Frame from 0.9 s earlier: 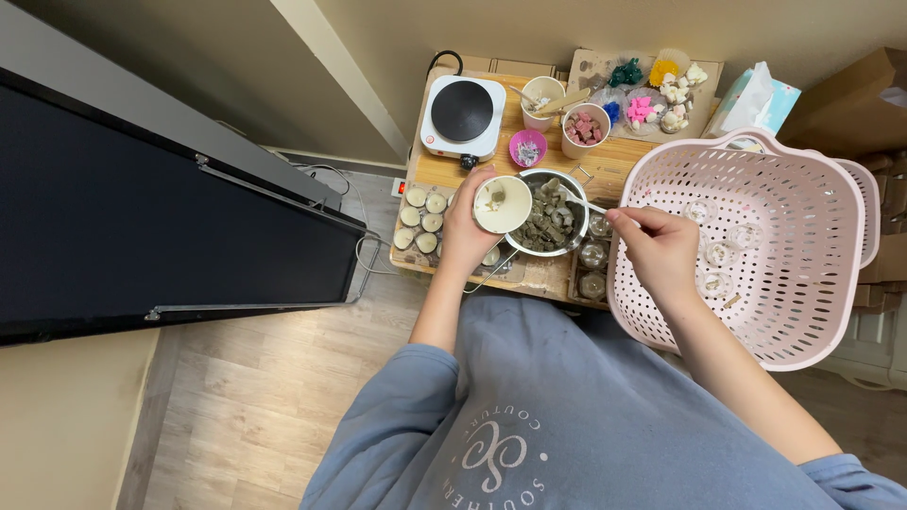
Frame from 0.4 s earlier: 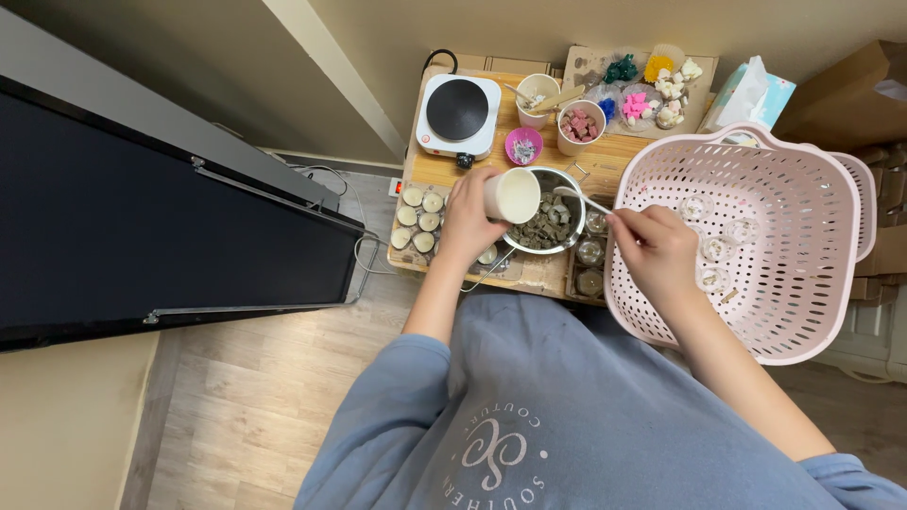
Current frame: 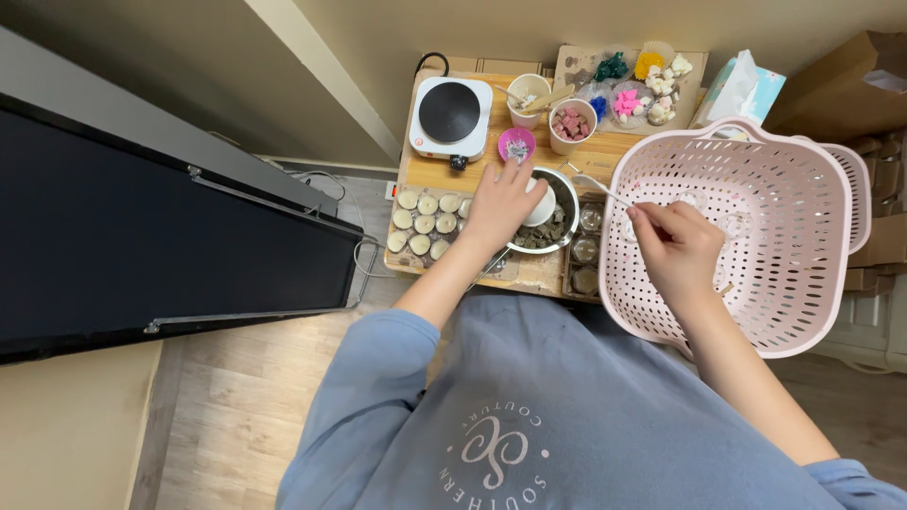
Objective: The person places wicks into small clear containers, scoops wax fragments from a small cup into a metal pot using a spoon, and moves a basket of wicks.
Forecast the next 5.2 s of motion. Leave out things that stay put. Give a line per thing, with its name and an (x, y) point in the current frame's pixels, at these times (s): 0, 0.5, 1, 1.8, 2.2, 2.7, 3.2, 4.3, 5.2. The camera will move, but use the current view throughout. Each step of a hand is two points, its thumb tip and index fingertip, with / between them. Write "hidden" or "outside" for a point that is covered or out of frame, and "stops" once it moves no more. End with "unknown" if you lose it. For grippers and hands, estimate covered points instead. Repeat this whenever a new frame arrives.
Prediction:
white paper cup: (536, 203) (533, 210) (505, 210) (495, 201) (615, 171) (681, 189) (670, 199) (642, 201) (658, 194)
white plastic spoon: (605, 190) (598, 210) (574, 217) (571, 213) (746, 182) (784, 227) (754, 223) (688, 198) (681, 195)
left hand: (523, 197)/(538, 180) (522, 201)/(532, 187) (509, 219)/(489, 182) (519, 222)/(479, 181) (617, 214)/(591, 143) (645, 197)/(688, 153) (626, 199)/(658, 146) (618, 179)/(624, 178) (639, 174)/(632, 147)
right hand: (634, 212)/(637, 208) (630, 222)/(636, 221) (598, 229)/(607, 233) (602, 230)/(603, 228) (750, 223)/(736, 233) (783, 268)/(768, 274) (770, 258)/(756, 264) (721, 200)/(727, 204) (690, 202)/(696, 192)

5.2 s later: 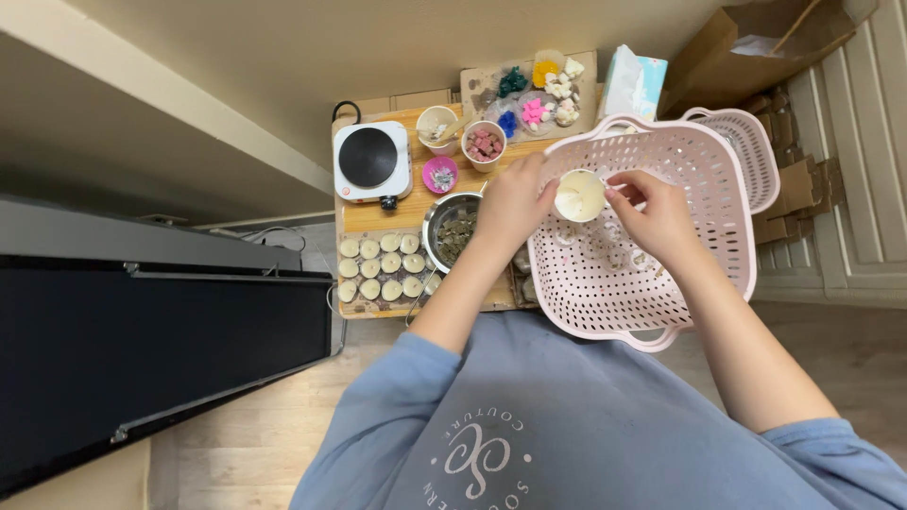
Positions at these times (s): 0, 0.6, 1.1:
white paper cup: (578, 195) (608, 185) (602, 175)
metal pot with wire handle: (456, 232) (494, 213) (513, 222)
left hand: (555, 183)/(542, 159) (467, 295)/(445, 280) (479, 292)/(470, 286)
right hand: (610, 195)/(614, 183) (649, 187)/(645, 178) (619, 185)/(615, 177)

